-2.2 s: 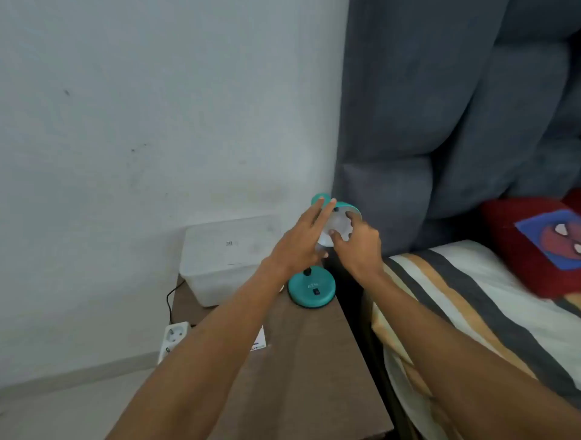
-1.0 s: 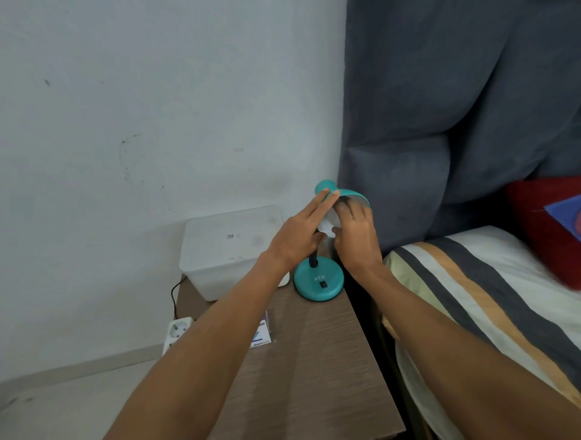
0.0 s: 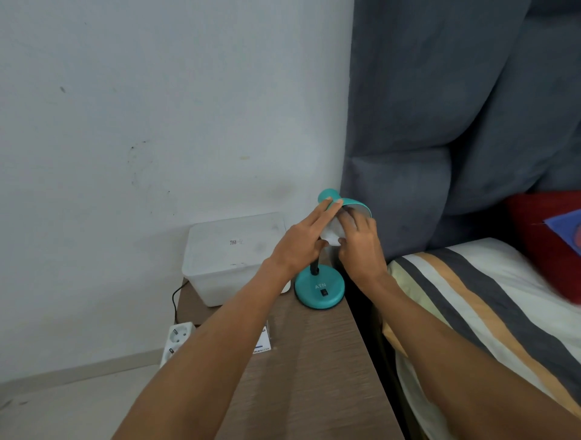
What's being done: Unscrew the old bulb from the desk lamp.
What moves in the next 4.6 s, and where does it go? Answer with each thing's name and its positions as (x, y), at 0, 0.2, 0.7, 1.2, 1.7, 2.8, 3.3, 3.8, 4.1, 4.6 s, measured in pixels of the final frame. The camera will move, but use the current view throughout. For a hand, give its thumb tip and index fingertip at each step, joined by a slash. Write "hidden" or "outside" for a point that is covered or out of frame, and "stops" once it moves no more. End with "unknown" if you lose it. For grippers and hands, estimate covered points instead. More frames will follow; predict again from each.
white light bulb: (338, 225) (341, 226) (338, 226) (340, 226) (338, 225) (339, 226) (341, 224) (346, 228) (356, 241) (315, 309)
left hand: (325, 243)/(339, 200) (325, 243)/(337, 202) (324, 243)/(337, 200) (325, 242)/(338, 200) (324, 242)/(339, 199) (325, 242)/(339, 199) (325, 241)/(338, 200) (324, 241)/(337, 200) (322, 251)/(332, 200) (270, 332)/(253, 285)
right hand: (341, 243)/(341, 208) (336, 235)/(350, 207) (341, 245)/(342, 208) (334, 236)/(350, 208) (339, 243)/(342, 208) (336, 240)/(344, 212) (334, 234)/(341, 208) (338, 242)/(351, 214) (346, 257)/(360, 229) (311, 324)/(320, 293)

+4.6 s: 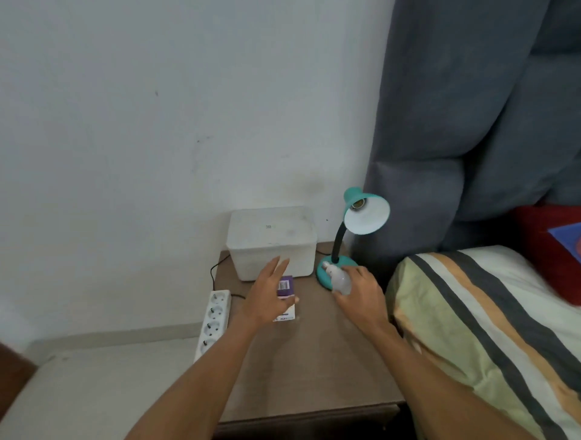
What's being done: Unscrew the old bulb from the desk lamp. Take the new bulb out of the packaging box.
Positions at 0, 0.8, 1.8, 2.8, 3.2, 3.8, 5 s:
white light bulb: (339, 279) (326, 305) (324, 314) stops
white light bulb: hidden hidden hidden (282, 285) (282, 288) (278, 280) (304, 300)
left hand: (299, 298)/(286, 259) (279, 310)/(273, 274) (279, 310)/(274, 275) (279, 308)/(270, 267) stops
right hand: (334, 292)/(342, 269) (320, 308)/(327, 297) (284, 291)/(279, 282) (284, 285)/(283, 277) (283, 288)/(277, 278) (274, 271)/(278, 263) (296, 289)/(290, 277)

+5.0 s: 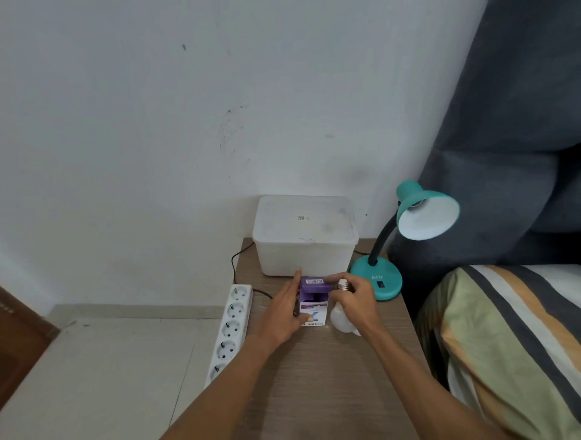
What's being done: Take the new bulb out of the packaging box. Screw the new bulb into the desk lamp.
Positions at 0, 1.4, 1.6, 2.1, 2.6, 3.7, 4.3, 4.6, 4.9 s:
white light bulb: (341, 312) (349, 293) (351, 292) (421, 251) (440, 223) (438, 214) (428, 219) (418, 221) (425, 221)
purple and white bulb carton: (313, 301) (308, 280) (310, 279) (304, 265) stops
left hand: (310, 316)/(298, 266) (302, 290)/(302, 265) (304, 289)/(305, 263) (372, 271)/(371, 227) (406, 239)/(420, 190) (402, 236)/(420, 195) (404, 235)/(424, 195) stops
right hand: (331, 297)/(325, 282) (341, 274)/(344, 261) (347, 270)/(348, 258) (413, 247)/(417, 237) (423, 231)/(453, 212) (430, 215)/(449, 203) (420, 226)/(440, 208) (434, 217)/(433, 209) (420, 223)/(433, 207)

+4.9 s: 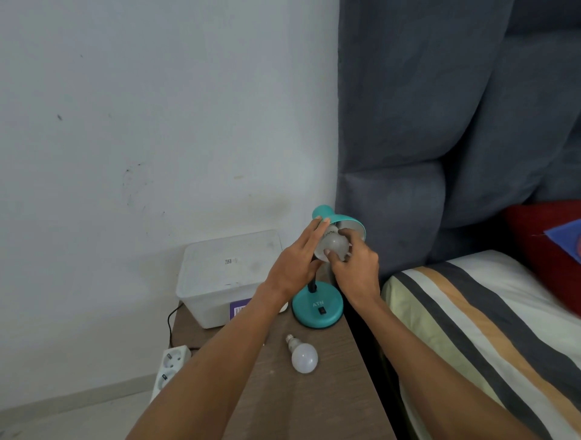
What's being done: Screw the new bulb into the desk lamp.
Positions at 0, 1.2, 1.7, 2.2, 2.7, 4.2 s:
white light bulb: (334, 245) (338, 237) stops
right hand: (330, 248)/(339, 230) (332, 243)/(347, 223) (335, 239)/(349, 224) (329, 242)/(346, 224) (331, 240)/(348, 225) (332, 234)/(346, 235)

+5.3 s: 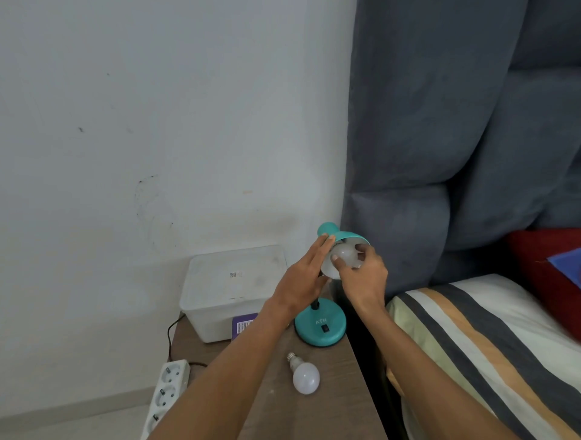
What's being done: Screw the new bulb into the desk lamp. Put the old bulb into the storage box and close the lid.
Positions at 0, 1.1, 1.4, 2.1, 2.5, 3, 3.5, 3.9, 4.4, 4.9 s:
white storage box lid: (234, 276) (234, 276) (234, 276) (234, 276) (234, 276) (234, 276) (234, 276) (233, 275) (234, 272) (228, 293)
left hand: (327, 276)/(332, 236) (328, 275)/(330, 236) (328, 275)/(330, 236) (326, 277)/(330, 237) (323, 279)/(329, 238) (322, 280)/(330, 235) (240, 293)/(225, 273) (223, 291)/(195, 273) (223, 289)/(195, 273) (211, 315)/(175, 291)
right hand: (337, 255)/(356, 247) (342, 251)/(350, 256) (339, 251)/(348, 259) (330, 260)/(352, 248) (329, 260)/(347, 242) (340, 252)/(356, 242) (270, 274)/(272, 262) (263, 282)/(279, 265) (261, 278)/(280, 259) (260, 299)/(282, 272)

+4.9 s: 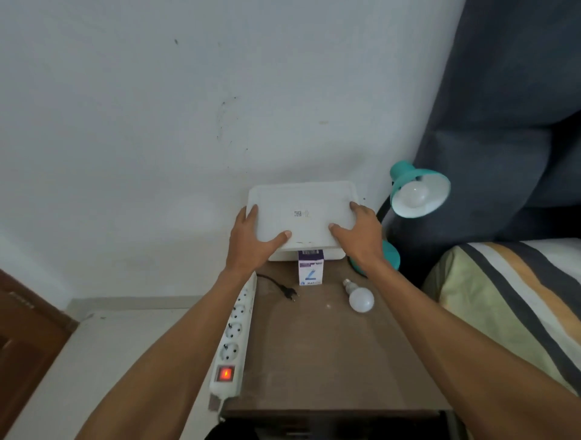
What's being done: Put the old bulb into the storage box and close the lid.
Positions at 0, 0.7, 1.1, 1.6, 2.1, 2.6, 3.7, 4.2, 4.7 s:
white light bulb: (360, 298) (360, 298) (360, 298) (360, 299) (352, 286) (338, 247) (299, 216) (301, 221) (301, 221)
white storage box lid: (302, 215) (322, 361) (320, 370) stops
left hand: (291, 230)/(255, 209) (306, 384)/(264, 344) (301, 385)/(265, 351) (290, 294)/(266, 284) (297, 230)/(256, 200) (300, 228)/(260, 204) (297, 230)/(256, 201) (299, 317)/(261, 278) (302, 385)/(263, 343)
right hand: (333, 223)/(354, 203) (352, 376)/(378, 351) (352, 383)/(371, 364) (357, 305)/(365, 300) (346, 286)/(350, 275) (327, 245)/(332, 233) (298, 211)/(307, 215) (329, 267)/(334, 253) (348, 377)/(362, 352)

